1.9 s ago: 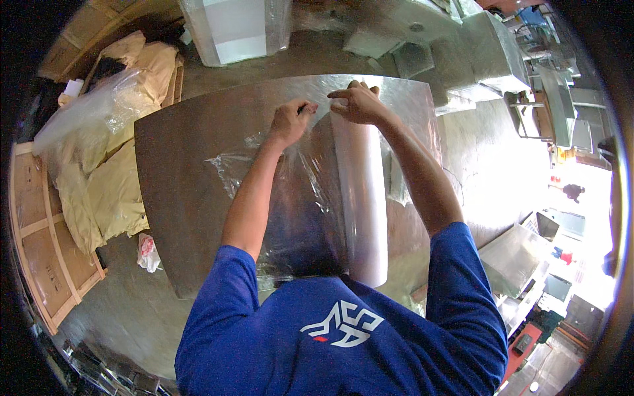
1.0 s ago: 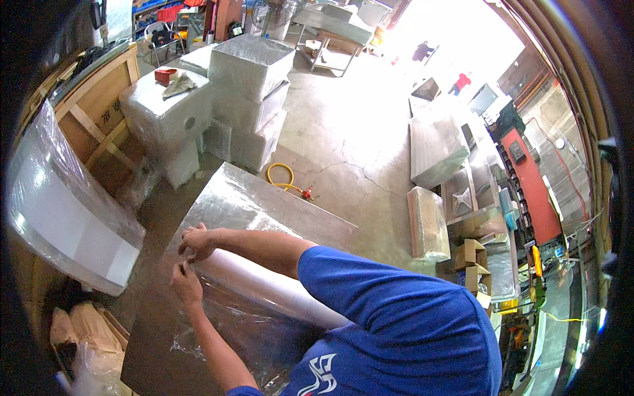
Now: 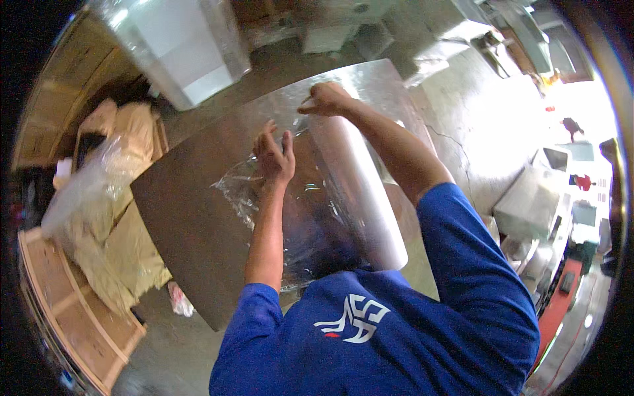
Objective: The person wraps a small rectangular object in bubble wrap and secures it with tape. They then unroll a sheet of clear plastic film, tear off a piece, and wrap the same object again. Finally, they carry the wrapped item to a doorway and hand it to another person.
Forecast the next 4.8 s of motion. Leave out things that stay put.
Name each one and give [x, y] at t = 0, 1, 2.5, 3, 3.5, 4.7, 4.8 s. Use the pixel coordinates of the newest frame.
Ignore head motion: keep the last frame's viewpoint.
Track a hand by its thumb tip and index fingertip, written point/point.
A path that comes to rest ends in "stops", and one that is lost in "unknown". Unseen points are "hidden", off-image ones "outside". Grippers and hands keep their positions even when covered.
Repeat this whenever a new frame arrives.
roll of clear stretch film: [359, 183] [356, 185] [364, 187] [358, 184] [363, 183] [398, 274] [397, 271]
sheet of clear plastic film: [295, 208] [289, 214] [300, 307] [359, 320] outside outside [267, 395]
left hand: [288, 131]/[271, 120] [282, 147]/[274, 153] [281, 376]/[284, 375] outside outside outside outside
right hand: [298, 113]/[316, 102] [302, 107]/[318, 87] [301, 92]/[317, 71] [295, 82]/[310, 64] [299, 94]/[307, 68] [395, 266]/[402, 266] [391, 269]/[397, 272]

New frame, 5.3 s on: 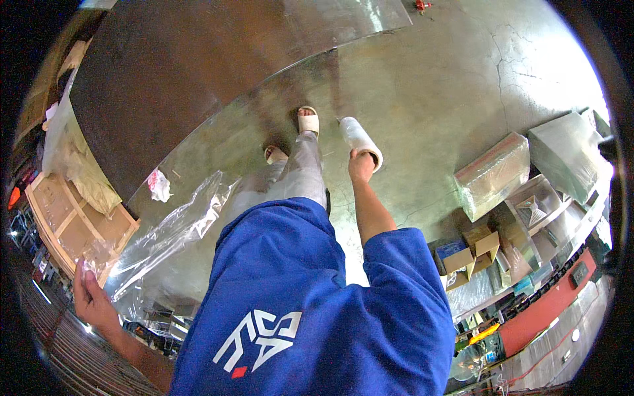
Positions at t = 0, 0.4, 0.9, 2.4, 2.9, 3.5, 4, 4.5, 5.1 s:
sheet of clear plastic film: [170, 238] [159, 238] [119, 204] [88, 70] [152, 53] [159, 72] [182, 69] [188, 62] [178, 66]
left hand: [85, 271]/[78, 257] [103, 265]/[96, 245] [78, 231]/[54, 213] [85, 146]/[76, 145] [157, 133]/[152, 128] [136, 117]/[130, 108] [147, 83]/[133, 74] [146, 86]/[127, 79] [134, 52]/[124, 41]
right hand: [352, 149]/[359, 156] [362, 102]/[363, 106] [95, 182]/[102, 169] outside/[129, 0] [218, 42]/[209, 37] [221, 37]/[221, 24] [195, 20]/[206, 17] [229, 4]/[238, 9] [228, 62]/[246, 65]

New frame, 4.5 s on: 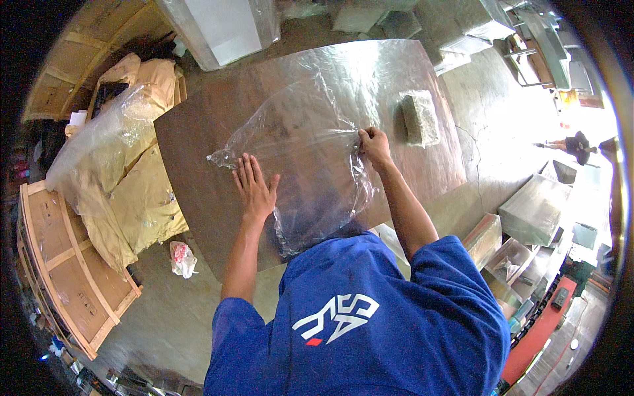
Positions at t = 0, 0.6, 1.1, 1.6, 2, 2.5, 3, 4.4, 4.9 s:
sheet of clear plastic film: [305, 163] [307, 167] [309, 168] [314, 173] [314, 173] [305, 174] [305, 167] [319, 167] [340, 164]
small bubble-wrapped rectangular block: [419, 119] [419, 119] [419, 119] [392, 119] [327, 213] [323, 207] [324, 204] [325, 205] [337, 199]
left hand: [277, 175]/[251, 155] [279, 134]/[265, 112] [276, 132]/[264, 103] [285, 254]/[252, 250] [308, 245]/[279, 236] [299, 243]/[283, 232] [293, 238]/[290, 234] [310, 222]/[315, 208] [310, 223]/[317, 205]
right hand: [359, 131]/[360, 135] [367, 187]/[372, 190] [392, 174]/[400, 177] [392, 147]/[412, 117] [351, 221]/[338, 186] [346, 218]/[336, 183] [348, 217]/[337, 177] [359, 216]/[358, 208] [356, 210]/[356, 207]

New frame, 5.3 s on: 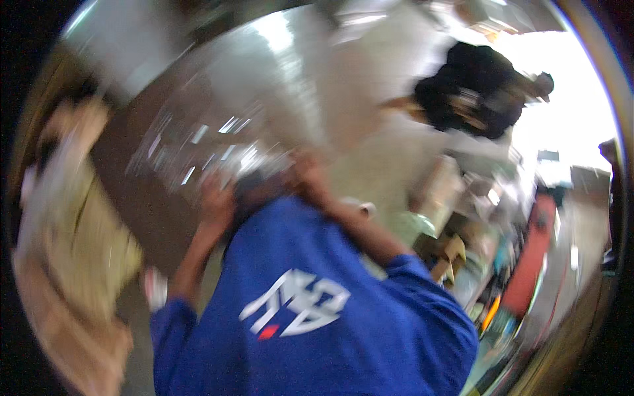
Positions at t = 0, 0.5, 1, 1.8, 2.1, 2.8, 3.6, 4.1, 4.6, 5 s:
sheet of clear plastic film: [213, 144] [197, 137] [190, 139] [182, 129] [178, 126] [172, 126] [167, 138] hidden hidden hidden
small bubble-wrapped rectangular block: [260, 176] [229, 163] [224, 153] [214, 142] [208, 134] [191, 124] [169, 115] [201, 101] [298, 203] [339, 206]
left hand: [231, 188]/[237, 172] [229, 164]/[223, 148] [245, 179]/[229, 157] [224, 160]/[200, 138] [217, 155]/[186, 125] [202, 138]/[173, 119] [180, 119]/[149, 101] [207, 124]/[185, 95] [306, 220]/[288, 194] [345, 223]/[329, 201]
right hand: [290, 170]/[285, 159] [256, 165]/[230, 151] [239, 155]/[216, 145] [226, 153]/[201, 134] [223, 146]/[193, 126] [211, 132]/[179, 113] [191, 115]/[162, 102] [206, 101]/[197, 65] [366, 218]/[365, 229] [355, 202]/[349, 206]

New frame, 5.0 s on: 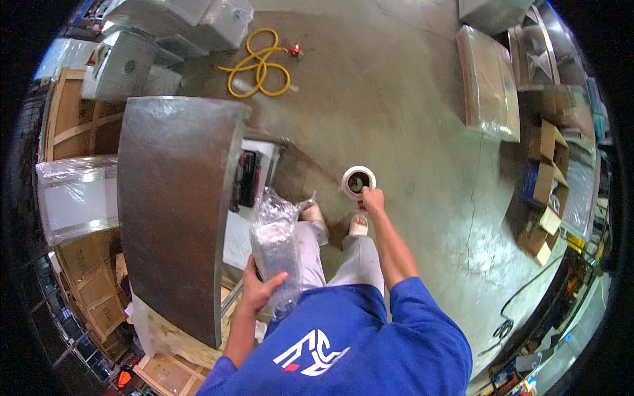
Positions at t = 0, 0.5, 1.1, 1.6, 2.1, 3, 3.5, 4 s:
roll of clear stretch film: [358, 182] [293, 114] [266, 101] outside hidden hidden hidden hidden
small bubble-wrapped rectangular block: [276, 252] [270, 154] [253, 92] outside outside hidden hidden hidden
left hand: [285, 275]/[267, 251] [277, 184]/[261, 166] [280, 92]/[249, 110] outside unknown
right hand: [363, 187]/[361, 196] [303, 125]/[312, 131] [264, 103]/[277, 103] outside outside unknown

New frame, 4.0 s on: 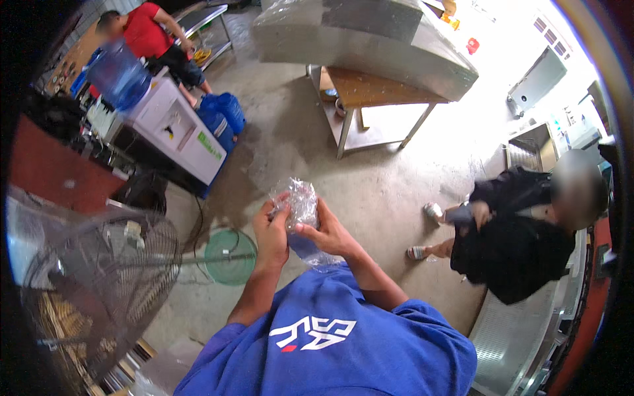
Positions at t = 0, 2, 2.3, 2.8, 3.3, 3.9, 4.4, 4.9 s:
small bubble-wrapped rectangular block: [305, 223] [243, 19] [255, 11] [246, 10] outside [220, 0] outside outside
left hand: [286, 206]/[289, 194] [247, 14]/[243, 16] [260, 7]/[257, 8] [250, 9]/[247, 9] outside outside/[204, 2] outside outside
right hand: [296, 228]/[302, 192] outside [255, 18]/[258, 15] [268, 21]/[280, 23] outside outside/[210, 1] outside outside

